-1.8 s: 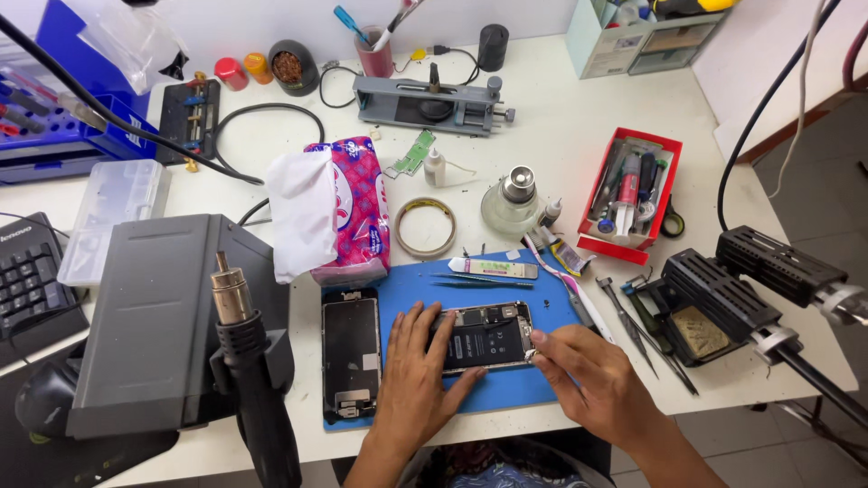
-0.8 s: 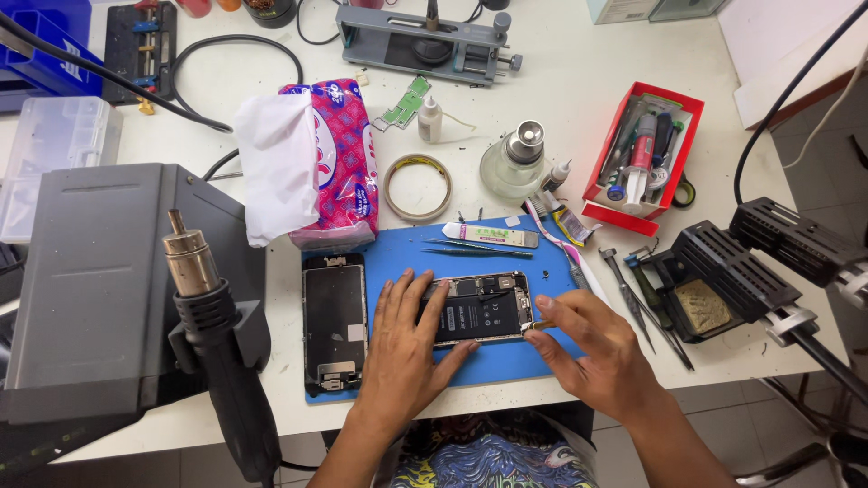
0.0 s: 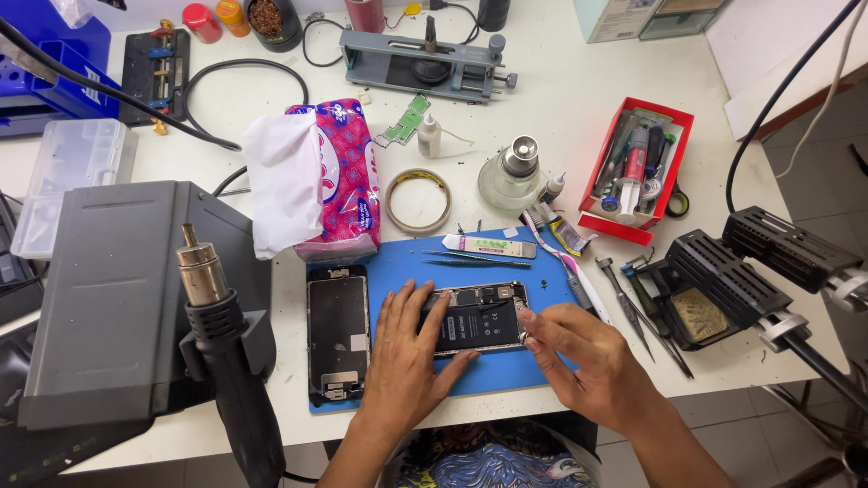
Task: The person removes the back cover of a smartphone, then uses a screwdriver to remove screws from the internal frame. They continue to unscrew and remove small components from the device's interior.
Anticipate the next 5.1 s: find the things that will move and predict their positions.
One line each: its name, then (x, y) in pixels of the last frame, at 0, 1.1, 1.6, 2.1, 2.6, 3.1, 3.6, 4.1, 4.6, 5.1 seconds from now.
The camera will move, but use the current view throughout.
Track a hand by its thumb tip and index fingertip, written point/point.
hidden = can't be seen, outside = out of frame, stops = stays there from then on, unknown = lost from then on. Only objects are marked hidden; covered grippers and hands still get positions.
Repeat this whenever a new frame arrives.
gold precision screwdriver: (529, 333) (540, 332) (546, 333) (542, 332) (549, 331) (542, 330) (541, 327) (541, 329) (564, 311) (543, 303)
left hand: (475, 350)/(448, 294) (476, 350)/(451, 293) (475, 349)/(452, 294) (475, 349)/(451, 295) (476, 350)/(450, 295) (470, 351)/(446, 297) (471, 352)/(446, 298) (473, 352)/(448, 296) (511, 343)/(502, 315) (500, 321)/(506, 317)
right hand: (534, 345)/(520, 314) (542, 341)/(534, 317) (554, 346)/(543, 312) (545, 342)/(539, 314) (548, 341)/(548, 307) (541, 343)/(542, 308) (542, 339)/(541, 304) (535, 339)/(540, 305) (570, 317)/(594, 270) (547, 306)/(569, 261)

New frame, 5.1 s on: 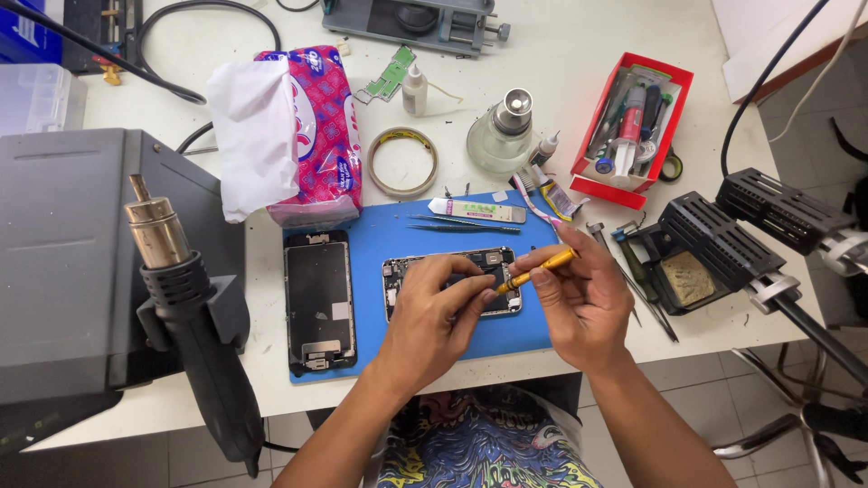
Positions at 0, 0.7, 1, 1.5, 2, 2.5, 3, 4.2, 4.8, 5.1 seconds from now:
gold precision screwdriver: (534, 271) (553, 265) (550, 265) (542, 277) (532, 283) (529, 287) hidden (531, 287) (538, 285) (529, 284)
left hand: (489, 290)/(496, 286) (488, 320)/(480, 269) (489, 318)/(481, 268) (489, 320)/(479, 265) (490, 320)/(478, 263) (496, 320)/(482, 259) (521, 307)/(519, 308) (508, 316)/(504, 261) (503, 317)/(494, 252) (501, 317)/(493, 252)
right hand: (539, 274)/(563, 227) (552, 264)/(563, 231) (548, 264)/(554, 233) (541, 277)/(545, 249) (524, 287)/(527, 264) (531, 295)/(523, 279) (522, 309)/(515, 284) (529, 294)/(525, 259) stops

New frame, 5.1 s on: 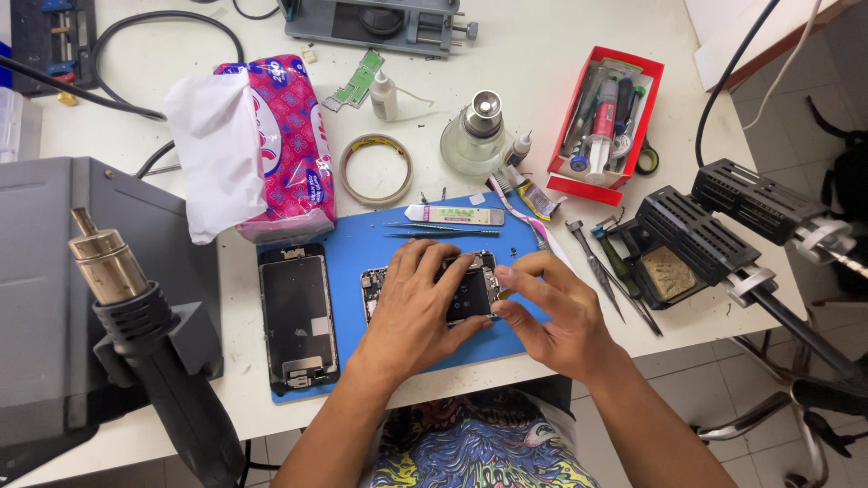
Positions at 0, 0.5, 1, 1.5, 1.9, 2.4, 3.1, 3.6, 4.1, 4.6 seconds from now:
gold precision screwdriver: (506, 290) (499, 291) (513, 282) (514, 232) (505, 236) (530, 253) (527, 253) (507, 271) stops
left hand: (484, 321)/(472, 257) (484, 321)/(473, 260) (487, 322)/(473, 263) (467, 281)/(463, 280) (469, 278)/(470, 278) (486, 315)/(475, 262) stops
right hand: (503, 300)/(495, 269) (498, 296)/(481, 264) (509, 292)/(500, 252) (523, 222)/(537, 172) (510, 225)/(518, 179) (530, 249)/(535, 216) (524, 251)/(527, 223) (499, 277)/(498, 258) (506, 283)/(498, 268) (510, 274)/(501, 255)

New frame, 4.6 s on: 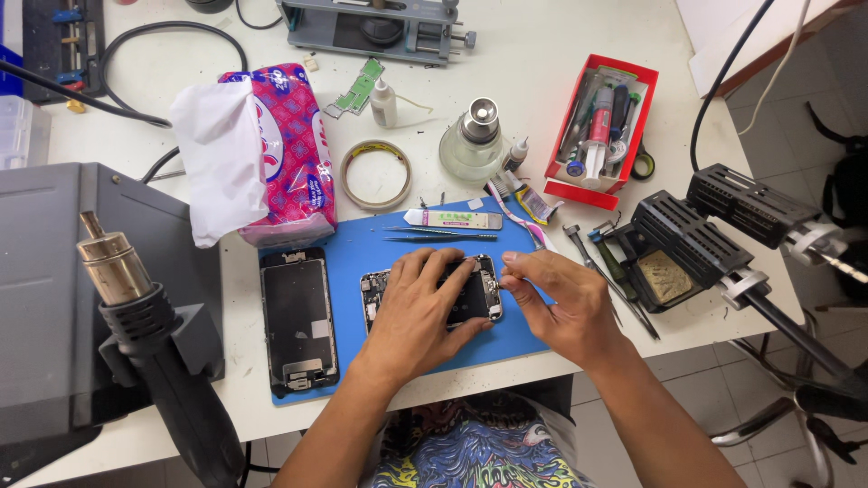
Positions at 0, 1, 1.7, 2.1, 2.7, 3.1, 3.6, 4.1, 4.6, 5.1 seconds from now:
gold precision screwdriver: (509, 278) hidden (499, 278) (495, 286) (506, 279) (504, 276) (504, 276) (515, 272) (523, 264) (516, 249)
left hand: (484, 323)/(473, 263) (513, 287)/(515, 289) (461, 278)/(460, 247) (455, 299)/(440, 254) (456, 331)/(447, 259) (457, 331)/(447, 262) (459, 331)/(447, 261) (460, 330)/(448, 262) (462, 329)/(447, 260) (465, 304)/(466, 298)
right hand: (507, 278)/(498, 259) (510, 297)/(496, 263) (505, 279)/(487, 258) (503, 290)/(479, 273) (515, 285)/(499, 267) (510, 279)/(495, 259) (506, 284)/(485, 257) (510, 281)/(502, 248) (518, 271)/(532, 226) (519, 242)/(541, 197)

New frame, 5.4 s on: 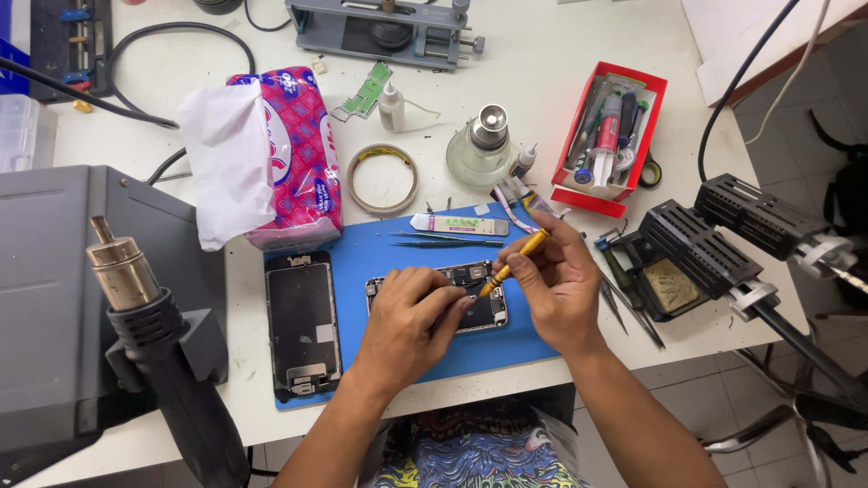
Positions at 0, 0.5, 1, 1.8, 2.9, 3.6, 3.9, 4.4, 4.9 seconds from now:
left hand: (465, 298)/(466, 296) (466, 306)/(460, 281) stops
right hand: (515, 258)/(537, 212) (522, 259)/(537, 230) (521, 255)/(534, 224) (503, 267)/(504, 240) (509, 274)/(502, 254) (509, 269)/(502, 244) (506, 268)/(498, 241) (501, 270)/(505, 236) (520, 263)/(536, 220)

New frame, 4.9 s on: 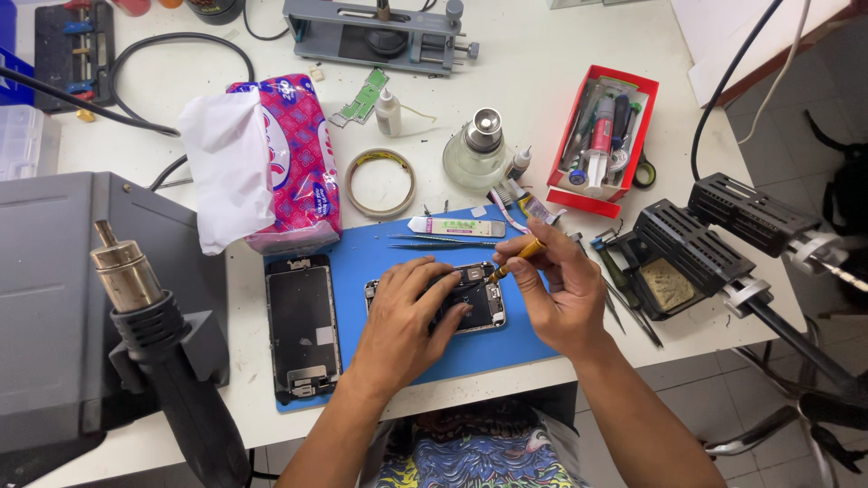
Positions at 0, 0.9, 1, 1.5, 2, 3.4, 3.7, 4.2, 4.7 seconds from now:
gold precision screwdriver: (519, 258) (531, 264) (533, 267) (525, 276) (507, 287) (511, 287) (505, 291) (517, 287) (517, 289)
right hand: (516, 263)/(530, 219) (531, 257)/(551, 223) (533, 259)/(549, 229) (525, 268)/(533, 242) (503, 286)/(498, 270) (509, 290)/(488, 266) (502, 291)/(489, 269) (526, 277)/(508, 254) (518, 290)/(507, 265)

